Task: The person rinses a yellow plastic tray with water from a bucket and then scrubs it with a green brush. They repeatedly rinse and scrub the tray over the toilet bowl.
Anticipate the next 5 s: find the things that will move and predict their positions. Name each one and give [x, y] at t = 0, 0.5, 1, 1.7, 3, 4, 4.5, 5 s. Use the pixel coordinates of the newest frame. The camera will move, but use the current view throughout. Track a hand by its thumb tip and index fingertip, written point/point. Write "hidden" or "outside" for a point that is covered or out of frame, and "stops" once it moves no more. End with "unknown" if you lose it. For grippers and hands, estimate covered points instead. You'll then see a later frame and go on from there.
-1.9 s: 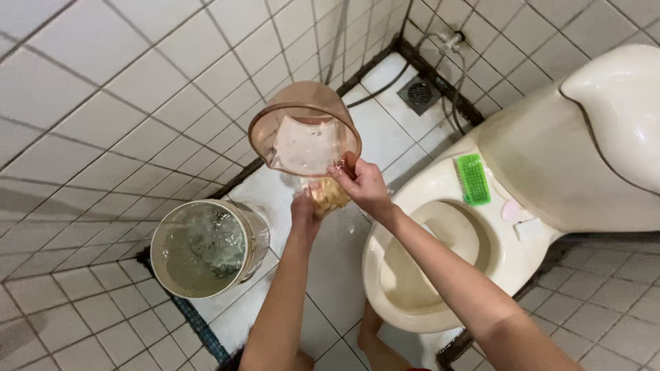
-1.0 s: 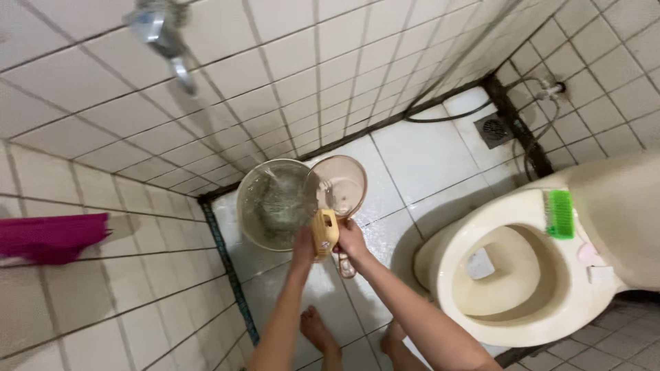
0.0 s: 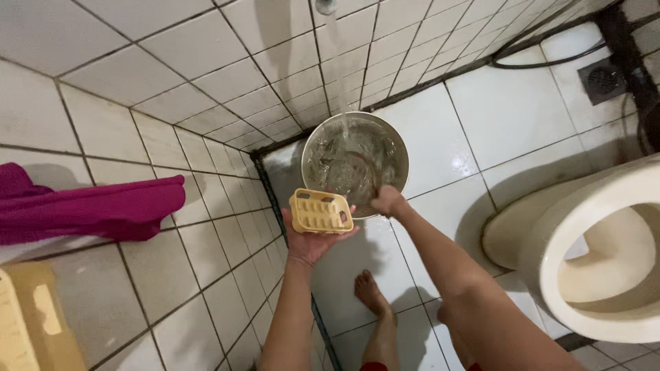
yellow slotted plastic tray: [322, 212] [363, 220] [484, 205] [518, 203] [442, 201] [596, 196] [612, 197] [635, 203]
translucent pink water dipper: [353, 173] [408, 154] [489, 111] [546, 109] [336, 175] hidden hidden hidden
left hand: [279, 212]/[328, 189] [353, 207]/[365, 212] [451, 158]/[486, 168] [512, 173]/[502, 174] [434, 196]/[429, 186] [588, 192]/[581, 181] [606, 201]/[605, 175] [617, 220]/[636, 188]
right hand: [368, 203]/[375, 199] [422, 202]/[427, 203] [507, 172]/[520, 172] [550, 162]/[567, 170] [468, 163]/[470, 144] [610, 237]/[650, 220] [651, 276]/outside [649, 238]/outside

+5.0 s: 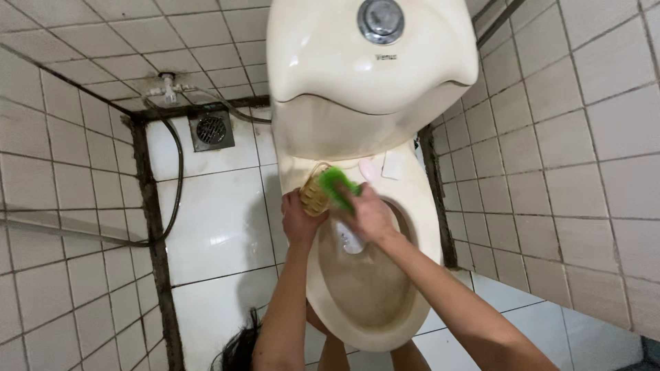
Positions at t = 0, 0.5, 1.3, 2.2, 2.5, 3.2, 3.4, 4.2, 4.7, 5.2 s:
yellow slotted plastic tray: [315, 193] [325, 183] [322, 185] [327, 177] [315, 196] [376, 213] [379, 229] [320, 185] [297, 215] [303, 233]
green scrub brush: [338, 190] [328, 189] [328, 185] [315, 210] [371, 194] [513, 285] [491, 274] [365, 286] [345, 288] [343, 294]
left hand: [327, 214]/[300, 189] [329, 210]/[305, 185] [331, 214]/[305, 187] [304, 208]/[292, 177] [305, 206]/[304, 188] [342, 227]/[339, 220] [341, 234]/[336, 226] [290, 201]/[290, 183] [270, 208]/[308, 200] [257, 195]/[316, 191]
right hand: [346, 212]/[341, 178] [337, 211]/[333, 182] [335, 214]/[327, 186] [325, 224]/[315, 190] [353, 211]/[344, 169] [437, 261]/[416, 211] [421, 266]/[406, 214] [351, 261]/[342, 205] [339, 263]/[331, 192] [331, 262]/[348, 197]

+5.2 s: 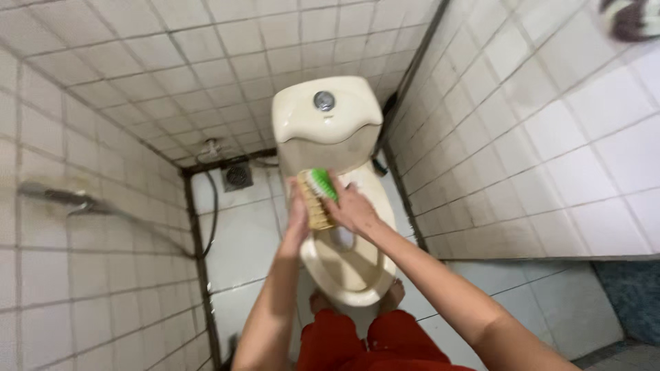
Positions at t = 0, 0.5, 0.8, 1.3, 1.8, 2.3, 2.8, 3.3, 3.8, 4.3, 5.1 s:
yellow slotted plastic tray: [315, 202] [313, 196] [322, 201] [345, 190] [364, 170] [359, 200] [356, 194] [359, 192] [360, 188] [320, 193] [312, 195]
green scrub brush: [323, 185] [318, 196] [323, 195] [352, 152] [390, 155] [395, 175] [374, 165] [380, 180] [377, 166] [332, 188] [316, 179]
left hand: [288, 180]/[320, 180] [299, 183]/[320, 187] [301, 184]/[324, 189] [318, 168]/[345, 170] [343, 154]/[362, 158] [331, 194]/[354, 185] [335, 192]/[353, 180] [340, 187]/[358, 178] [334, 175]/[360, 173] [295, 180]/[319, 175] [287, 180]/[309, 176]
right hand: [327, 201]/[332, 171] [326, 209]/[323, 178] [331, 212]/[326, 181] [361, 170]/[353, 144] [396, 168]/[381, 147] [400, 183]/[397, 166] [380, 178]/[372, 161] [389, 193]/[377, 177] [383, 175]/[375, 158] [337, 200]/[325, 178] [322, 197]/[309, 175]

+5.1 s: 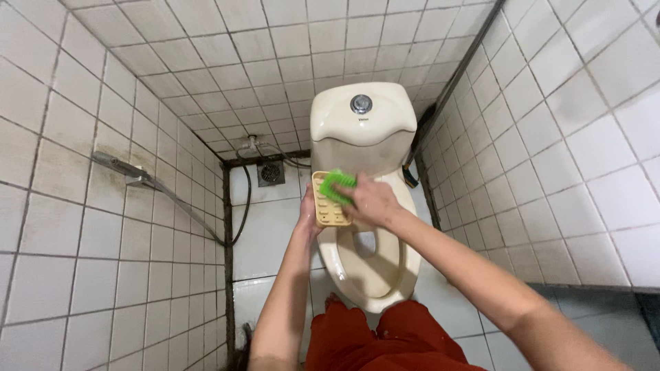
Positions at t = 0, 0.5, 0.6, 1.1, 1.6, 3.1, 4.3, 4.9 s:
yellow slotted plastic tray: [331, 201] [346, 190] [352, 194] [361, 207] [333, 196] [310, 235] [307, 224] [324, 227]
green scrub brush: [338, 188] [366, 163] [367, 179] [382, 189] [343, 196] [331, 214] [316, 226] [343, 234]
left hand: [308, 184]/[330, 182] [325, 172]/[351, 171] [331, 173]/[354, 171] [333, 190]/[354, 190] [321, 204]/[338, 195] [294, 215]/[321, 215] [279, 209]/[307, 202] [303, 203]/[332, 204]
right hand: [342, 206]/[332, 182] [368, 187]/[356, 163] [372, 197]/[359, 174] [381, 205]/[374, 189] [352, 205]/[349, 183] [352, 226]/[318, 218] [326, 250]/[310, 223] [357, 248]/[335, 228]

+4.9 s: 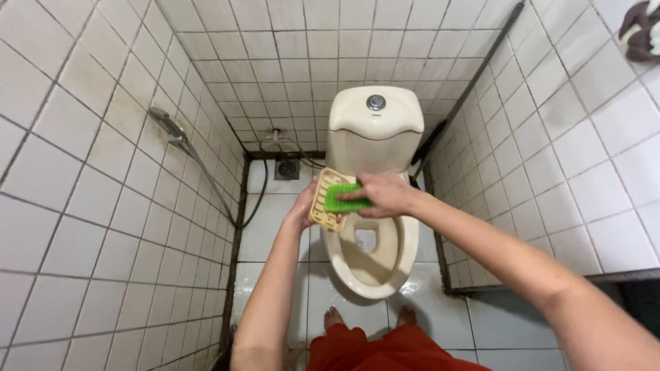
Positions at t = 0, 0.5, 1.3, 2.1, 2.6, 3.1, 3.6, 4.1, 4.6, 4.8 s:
yellow slotted plastic tray: [330, 200] [359, 206] [378, 218] [341, 204] [333, 206] [332, 199] [354, 187] [368, 179] [368, 180] [354, 182]
green scrub brush: [345, 198] [391, 210] [400, 202] [354, 192] [340, 189] [335, 182] [369, 167] [386, 175] [385, 155] [373, 171]
left hand: [315, 176]/[339, 182] [347, 188]/[368, 191] [359, 193]/[385, 195] [325, 189]/[345, 189] [321, 187]/[340, 193] [320, 178]/[341, 183] [345, 162]/[366, 168] [357, 164]/[377, 167] [354, 160]/[371, 162] [344, 164]/[364, 167]
right hand: [356, 210]/[340, 193] [398, 227]/[380, 207] [409, 223]/[393, 205] [354, 210]/[349, 186] [340, 211]/[335, 185] [342, 199]/[331, 181] [377, 179]/[361, 164] [399, 190]/[377, 176] [390, 175]/[380, 156] [380, 189]/[365, 169]

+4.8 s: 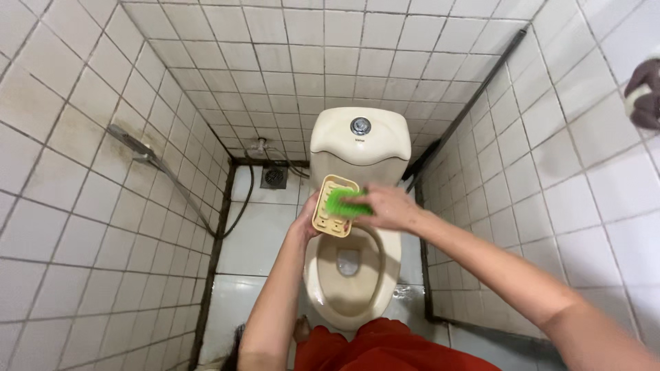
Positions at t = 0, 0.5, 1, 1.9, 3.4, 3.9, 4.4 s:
yellow slotted plastic tray: [334, 206] [300, 213] [319, 194] [354, 194] [322, 191] [317, 179] [321, 207]
green scrub brush: [348, 203] [321, 188] [335, 183] [376, 180] [331, 198] [332, 201] [383, 197]
left hand: [325, 187]/[346, 191] [289, 201]/[312, 204] [304, 178]/[314, 185] [356, 198]/[354, 180] [318, 177]/[313, 172] [310, 177]/[305, 173] [313, 205]/[317, 208]
right hand: [353, 223]/[340, 200] [319, 209]/[330, 174] [325, 211]/[346, 167] [376, 204]/[376, 169] [334, 218]/[330, 190] [337, 219]/[332, 188] [379, 209]/[382, 192]

